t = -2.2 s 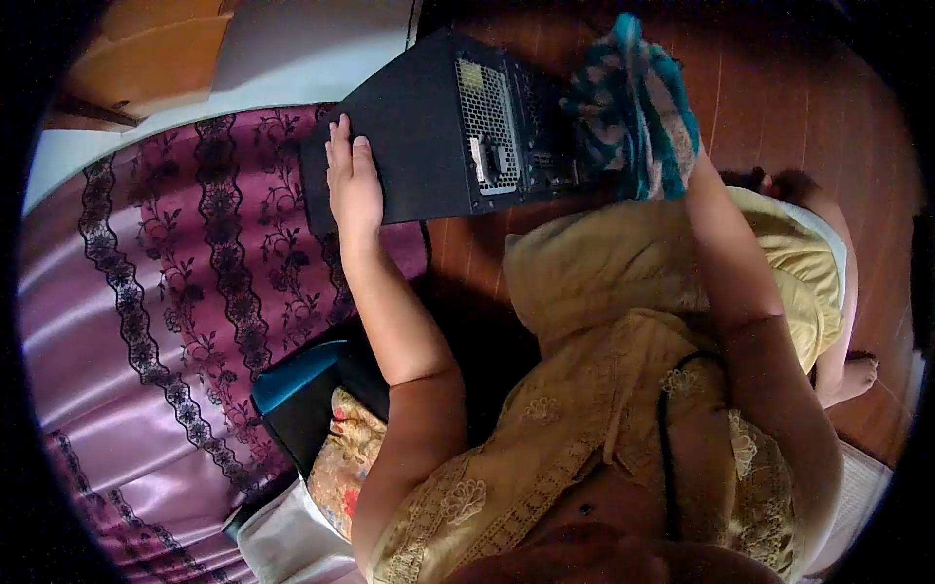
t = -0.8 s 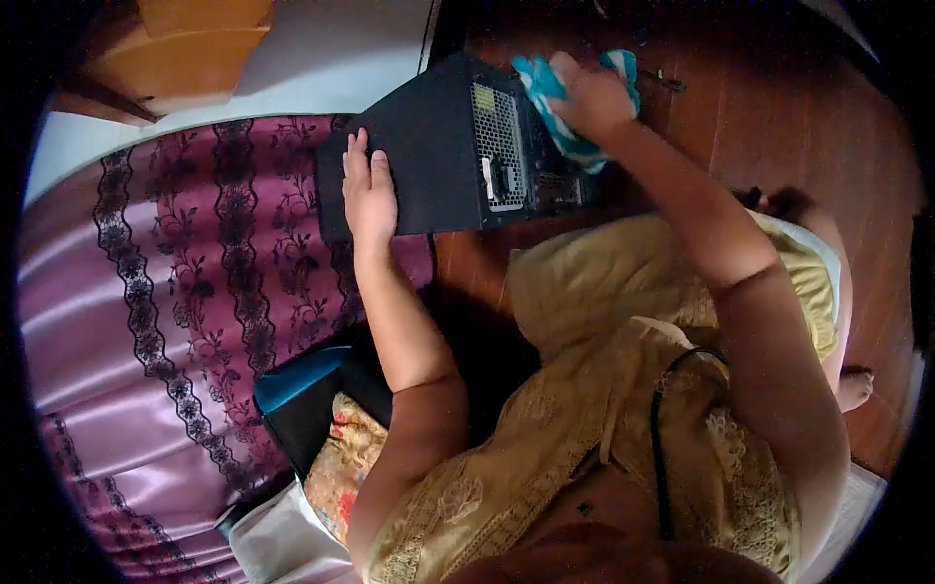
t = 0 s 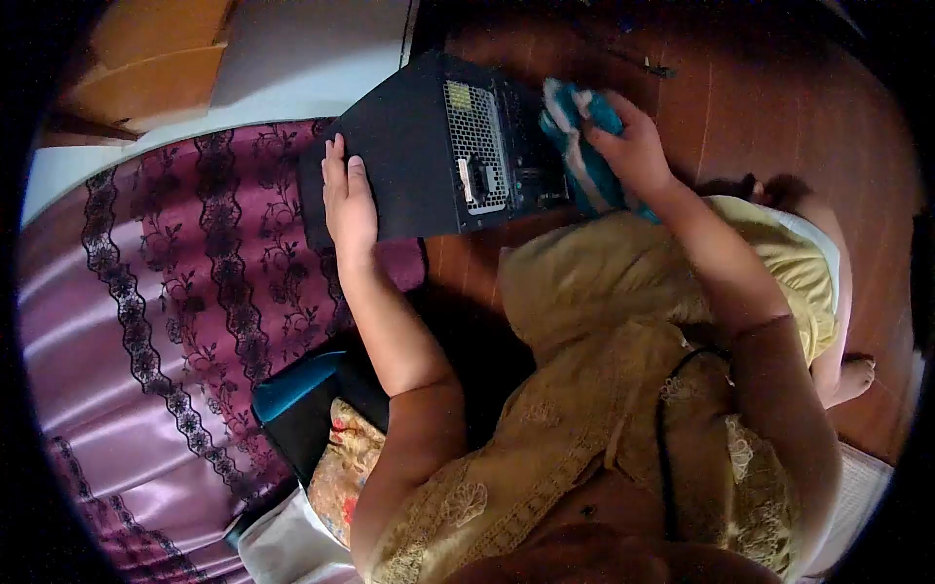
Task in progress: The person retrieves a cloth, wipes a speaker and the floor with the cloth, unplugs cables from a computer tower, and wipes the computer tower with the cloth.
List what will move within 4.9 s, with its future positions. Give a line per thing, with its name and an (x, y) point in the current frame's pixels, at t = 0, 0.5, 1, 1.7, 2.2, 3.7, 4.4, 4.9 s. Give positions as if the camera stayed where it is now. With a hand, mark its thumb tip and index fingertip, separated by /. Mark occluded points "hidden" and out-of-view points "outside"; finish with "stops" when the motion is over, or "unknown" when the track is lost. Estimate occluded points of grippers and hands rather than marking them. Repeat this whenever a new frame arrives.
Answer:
teal and white striped cloth: (584, 146) (571, 170) (490, 103) (517, 127) (499, 123) (545, 168) (620, 177) (598, 160)
right hand: (579, 132)/(578, 103) (566, 169)/(563, 145) (476, 149)/(469, 105) (511, 153)/(498, 119) (485, 148)/(455, 112) (583, 210)/(548, 196) (617, 190)/(612, 157) (608, 190)/(596, 156)

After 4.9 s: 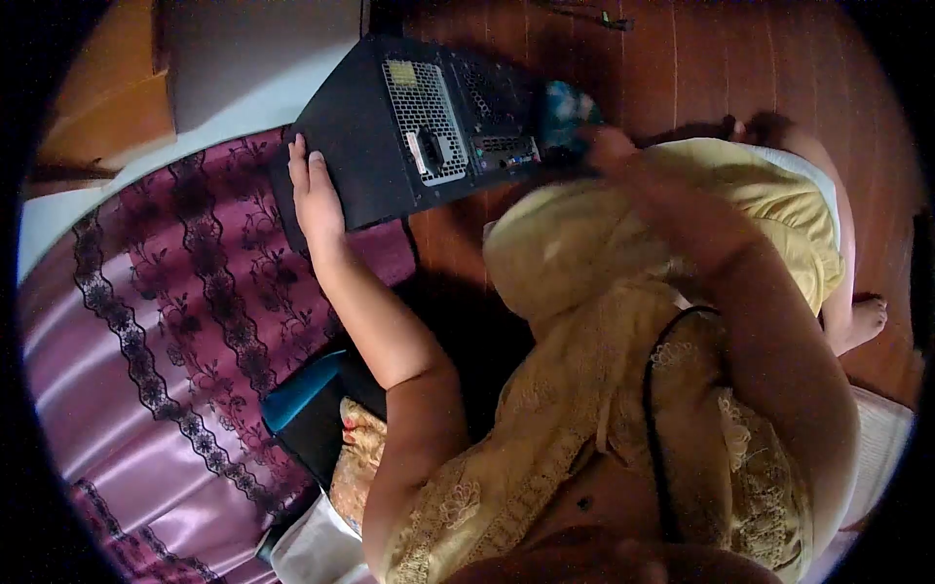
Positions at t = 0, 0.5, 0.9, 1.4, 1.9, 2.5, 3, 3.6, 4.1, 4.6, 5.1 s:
teal and white striped cloth: (567, 120) (482, 56) (470, 45) (491, 53) (513, 56) (474, 71) (453, 65) (469, 51) (594, 143) (592, 155) (558, 105)
right hand: (582, 149)/(564, 117) (489, 98)/(484, 63) (479, 94)/(467, 56) (492, 91)/(482, 58) (514, 86)/(503, 52) (467, 85)/(455, 53) (505, 134)/(473, 91) (506, 120)/(483, 80) (592, 159)/(590, 137) (591, 192)/(586, 168) (566, 144)/(555, 122)

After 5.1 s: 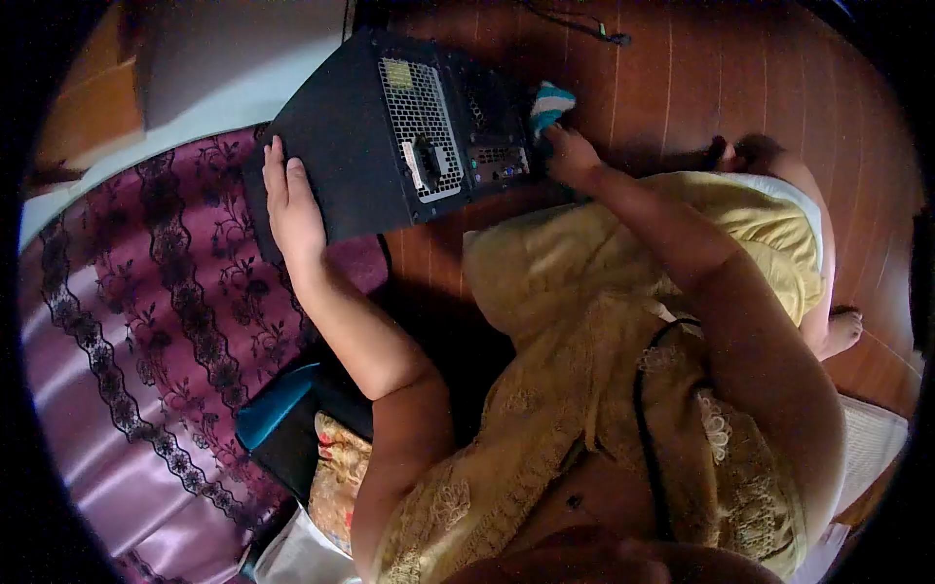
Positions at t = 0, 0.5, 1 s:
teal and white striped cloth: (548, 117) (547, 119) (579, 163)
right hand: (555, 158)/(544, 134) (547, 156)/(537, 134) (587, 194)/(574, 168)

